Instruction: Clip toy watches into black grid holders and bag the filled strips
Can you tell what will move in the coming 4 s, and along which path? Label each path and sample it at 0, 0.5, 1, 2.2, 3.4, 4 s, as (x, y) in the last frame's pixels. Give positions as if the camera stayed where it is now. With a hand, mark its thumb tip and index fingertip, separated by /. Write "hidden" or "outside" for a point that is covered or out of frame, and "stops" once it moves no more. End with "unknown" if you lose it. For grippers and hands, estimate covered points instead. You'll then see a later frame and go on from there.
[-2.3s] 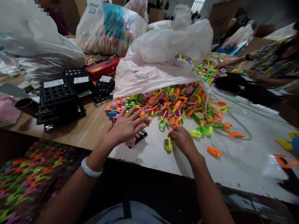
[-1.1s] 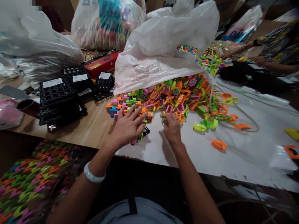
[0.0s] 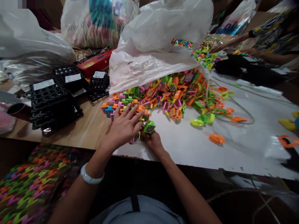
black grid holder with toy watches: (126, 115) (126, 115) (126, 115) (126, 115) (129, 121) (132, 116)
pink toy watch: (166, 107) (166, 107) (159, 119) (145, 129) hidden hidden
orange toy watch: hidden hidden hidden (162, 110) (147, 133) (152, 143)
left hand: (140, 121)/(143, 111) (147, 122)/(146, 110) (145, 122)/(144, 111) (146, 121)/(147, 110) (147, 130)/(148, 116) (149, 146)/(157, 129)
right hand: (139, 132)/(140, 132) (155, 123)/(154, 121) (147, 127)/(147, 128) (151, 116)/(155, 117) (140, 134)/(137, 128) (235, 122)/(234, 123)

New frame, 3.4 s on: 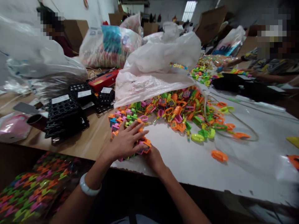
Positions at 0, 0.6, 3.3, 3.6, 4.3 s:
clear plastic bag: hidden (276, 157) (159, 127) (161, 118) (147, 97)
orange toy watch: (146, 146) (150, 155) hidden hidden hidden
left hand: (146, 143)/(147, 128) (148, 158)/(155, 141) unknown
right hand: (140, 146)/(137, 140) (235, 137)/(234, 138) (169, 121)/(165, 121) (170, 115)/(166, 112) unknown

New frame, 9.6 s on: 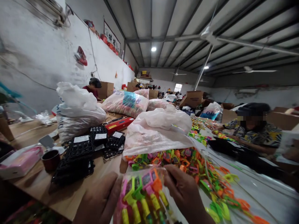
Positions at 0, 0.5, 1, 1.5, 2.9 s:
black grid holder with toy watches: (144, 199) (126, 183) (137, 189) (143, 188) (142, 186)
clear plastic bag: (144, 194) (127, 184) (136, 199) (143, 198) (147, 198)
left hand: (118, 183)/(113, 202) (104, 160)/(100, 173) (146, 191)/(145, 166) (158, 207)/(153, 172) (148, 209)/(156, 178)
right hand: (167, 174)/(167, 184) (152, 161)/(152, 163) (154, 176)/(150, 173) outside/(157, 221) outside

